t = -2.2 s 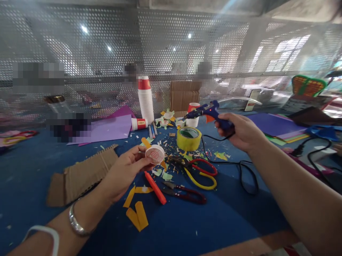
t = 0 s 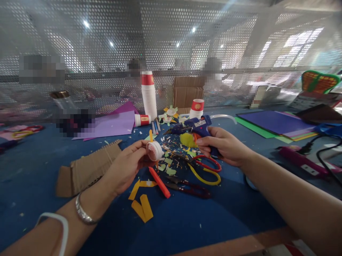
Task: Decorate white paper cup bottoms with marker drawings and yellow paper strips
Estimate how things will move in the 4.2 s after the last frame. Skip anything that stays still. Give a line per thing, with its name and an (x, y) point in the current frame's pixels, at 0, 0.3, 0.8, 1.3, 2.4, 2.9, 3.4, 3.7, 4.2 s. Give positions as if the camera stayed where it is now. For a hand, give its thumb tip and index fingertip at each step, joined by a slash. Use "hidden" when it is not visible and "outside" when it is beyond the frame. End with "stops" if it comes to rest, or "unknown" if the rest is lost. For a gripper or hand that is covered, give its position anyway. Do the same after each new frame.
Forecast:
blue hot glue gun: (198, 127) (197, 132) (196, 136) stops
left hand: (154, 148)/(155, 150) (153, 148)/(154, 149) (152, 149)/(155, 149) (153, 148)/(155, 150) (152, 149)/(155, 149) (147, 146)/(152, 144) (150, 146)/(150, 147) stops
right hand: (194, 141)/(206, 145) (194, 148)/(205, 153) (195, 151)/(205, 158) (196, 151)/(208, 157) (197, 150)/(209, 158) unknown

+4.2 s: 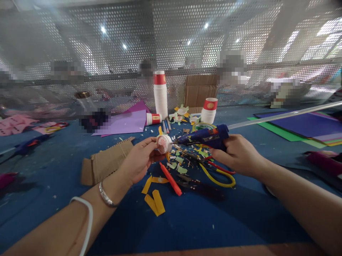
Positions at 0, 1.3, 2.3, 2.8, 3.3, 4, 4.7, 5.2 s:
white paper cup bottom with red drawing and yellow strips: (165, 144) (167, 146) (166, 146) (165, 144) (165, 144) (167, 149) (174, 159) (175, 161)
blue hot glue gun: (213, 136) (216, 124) stops
left hand: (162, 144)/(163, 145) (164, 144)/(166, 147) (164, 143)/(167, 145) (164, 143)/(165, 145) (164, 142)/(164, 146) (166, 145)/(169, 146) (172, 152)/(178, 155) (173, 154)/(181, 153)
right hand: (212, 149)/(228, 154) (219, 125)/(221, 121) (177, 169)/(176, 164) (182, 158)/(182, 161) (190, 167)/(189, 168) (191, 167)/(191, 169) (185, 158)/(190, 158) (185, 162)/(190, 160)

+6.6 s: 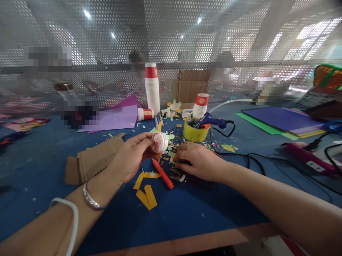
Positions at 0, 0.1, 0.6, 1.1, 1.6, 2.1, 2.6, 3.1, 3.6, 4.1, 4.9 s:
white paper cup bottom with red drawing and yellow strips: (160, 142) (160, 143) (160, 143) (159, 143) (165, 146) (166, 147) (165, 147) (166, 149) (162, 149) (172, 159) (166, 145)
small light green paper piece: hidden hidden hidden (177, 152) (175, 142) (177, 143) (176, 143) (176, 144) (174, 147) hidden hidden
left hand: (158, 140)/(159, 143) (158, 140)/(159, 143) (157, 141)/(159, 143) (158, 142)/(162, 143) (163, 146)/(166, 149) (164, 147)/(166, 149) (164, 147)/(165, 150) (167, 146)/(167, 149) (162, 144)/(167, 143) (172, 152)/(172, 136) (165, 143)/(165, 146)
right hand: (177, 164)/(174, 164) (178, 162)/(176, 165) (179, 163)/(178, 168) (180, 153)/(177, 157) (184, 152)/(173, 149) (183, 157)/(173, 153) (182, 158)/(173, 151) (179, 151)/(177, 139) (185, 141)/(181, 138) (175, 149)/(174, 152) (190, 131)/(189, 135)

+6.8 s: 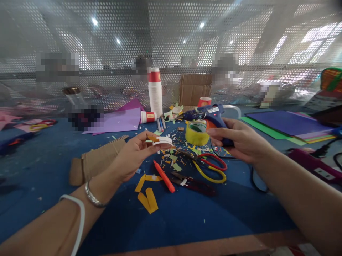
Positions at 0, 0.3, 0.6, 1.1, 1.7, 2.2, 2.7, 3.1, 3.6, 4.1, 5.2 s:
blue hot glue gun: (211, 114) (212, 111) (213, 113) (208, 126) (207, 129) (207, 130) (207, 130) (210, 126) (208, 128) (207, 130) (209, 123)
right hand: (206, 129)/(216, 133) (204, 129)/(212, 129) (202, 131)/(212, 132) (200, 144)/(209, 146) (203, 145)/(211, 151) (205, 144)/(217, 152) (207, 144)/(217, 151) (206, 144)/(215, 150) (206, 143)/(217, 150) (207, 142)/(218, 150) (208, 124)/(210, 121)

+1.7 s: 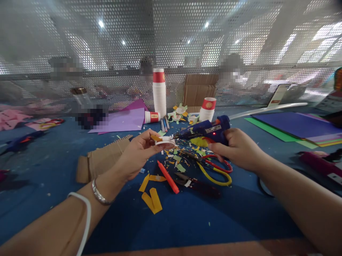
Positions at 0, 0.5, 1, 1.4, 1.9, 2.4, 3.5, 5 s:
white paper cup bottom with red drawing and yellow strips: (166, 142) (166, 143) (165, 140) (164, 141) (164, 140) (164, 141) (165, 143) (169, 157)
left hand: (169, 144)/(161, 141) (172, 145)/(162, 141) (166, 143)/(160, 139) (169, 143)/(162, 138) (171, 144)/(162, 140) (167, 144)/(160, 140) (166, 145)/(168, 145) (165, 156)/(167, 159)
right hand: (208, 146)/(216, 152) (211, 144)/(222, 153) (213, 144)/(223, 152) (211, 144)/(221, 151) (211, 143)/(223, 151) (212, 143)/(223, 151) (214, 124)/(215, 122) (192, 158)/(183, 155)

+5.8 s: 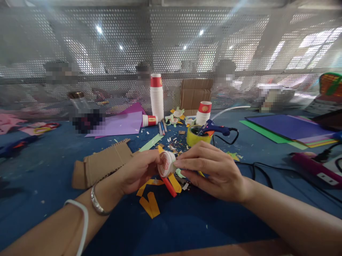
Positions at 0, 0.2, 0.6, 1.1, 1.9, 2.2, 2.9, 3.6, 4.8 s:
white paper cup bottom with red drawing and yellow strips: (167, 164) (167, 163) (159, 152) (160, 154) (161, 155) (162, 160) (169, 174) (169, 175) (171, 172)
small light green paper piece: (177, 161) (174, 156) (171, 149) (172, 152) (172, 155) (174, 163) (181, 181) (182, 183) (184, 177)
small light green paper piece: hidden hidden hidden hidden hidden (180, 154) (175, 163) (175, 165) (179, 165)
left hand: (165, 162)/(168, 165) (164, 162)/(166, 164) (156, 151)/(157, 152) (158, 153)/(159, 155) (160, 155)/(158, 161) (160, 160)/(163, 165) (164, 174)/(170, 175) (165, 174)/(169, 173) (167, 169)/(169, 170)
right hand: (185, 172)/(173, 168) (186, 172)/(174, 168) (181, 171)/(180, 170) (184, 170)/(182, 174) (185, 165)/(182, 166) (189, 155)/(183, 156) (186, 169)/(176, 167) (186, 173)/(175, 171) (179, 163)/(174, 157)

